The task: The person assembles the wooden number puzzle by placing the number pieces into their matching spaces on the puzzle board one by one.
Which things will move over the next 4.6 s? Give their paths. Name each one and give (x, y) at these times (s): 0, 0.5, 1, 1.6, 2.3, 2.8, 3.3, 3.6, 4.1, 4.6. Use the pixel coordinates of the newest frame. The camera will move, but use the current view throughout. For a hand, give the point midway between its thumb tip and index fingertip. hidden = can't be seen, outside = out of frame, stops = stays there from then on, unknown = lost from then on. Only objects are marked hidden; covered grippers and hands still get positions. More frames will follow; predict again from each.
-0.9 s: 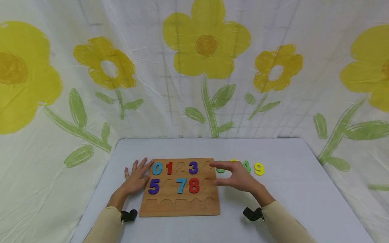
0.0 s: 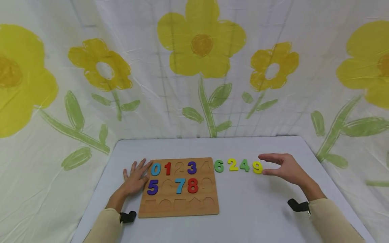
yellow number 9 piece: (258, 167) (258, 167) (258, 167) (258, 167) (254, 169) (238, 174) (224, 177) (216, 180) (209, 184) (207, 184)
right hand: (258, 165) (259, 166) (255, 167) (255, 167) (251, 169) (235, 174) (220, 178) (214, 180) (205, 184) (203, 185)

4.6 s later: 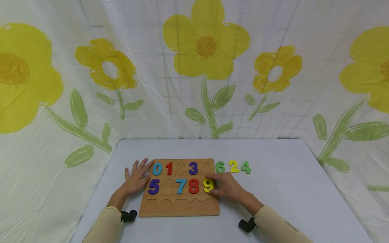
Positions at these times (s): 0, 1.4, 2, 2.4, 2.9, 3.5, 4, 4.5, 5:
right hand: (204, 185) (224, 182) (248, 172) (251, 169) (247, 168) (244, 167) (244, 167) (244, 167) (239, 166)

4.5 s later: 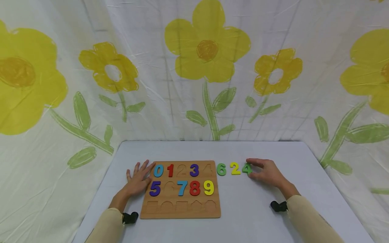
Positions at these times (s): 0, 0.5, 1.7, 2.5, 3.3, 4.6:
green number 4 piece: (247, 169) (242, 168) (213, 167) (207, 169) stops
right hand: (245, 169) (241, 168) (211, 167) (204, 170) (211, 168) (239, 169)

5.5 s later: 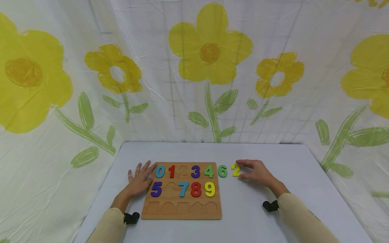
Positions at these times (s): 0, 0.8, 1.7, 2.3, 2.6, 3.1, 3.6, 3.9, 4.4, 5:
yellow number 2 piece: (236, 170) (236, 170) (213, 166) (192, 166) (186, 167) (182, 169) stops
right hand: (235, 170) (233, 169) (211, 166) (188, 166) (182, 167) (179, 168) (178, 171) (178, 171) (181, 172) (197, 174)

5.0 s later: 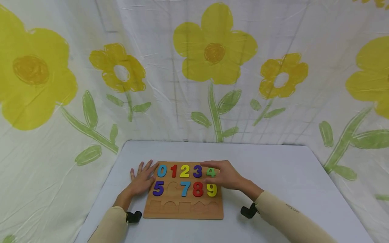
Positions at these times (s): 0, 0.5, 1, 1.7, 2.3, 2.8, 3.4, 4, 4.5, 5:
green number 6 piece: (225, 171) (225, 171) (225, 171) (225, 171) (226, 171) (227, 172) (216, 173) (191, 176) (175, 184) (171, 188)
right hand: (199, 174) (219, 174) (228, 173) (223, 171) (223, 171) (225, 171) (212, 173) (186, 176) (171, 185) (166, 187)

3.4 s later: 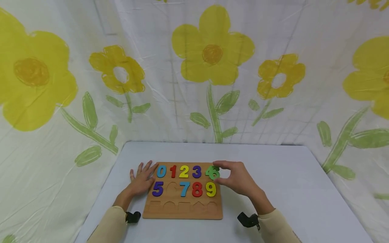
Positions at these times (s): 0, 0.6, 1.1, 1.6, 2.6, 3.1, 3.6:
green number 6 piece: (215, 173) (190, 176) (174, 184) (170, 188) stops
right hand: (211, 173) (185, 176) (170, 185) (166, 187) (166, 189) (176, 183) (213, 170)

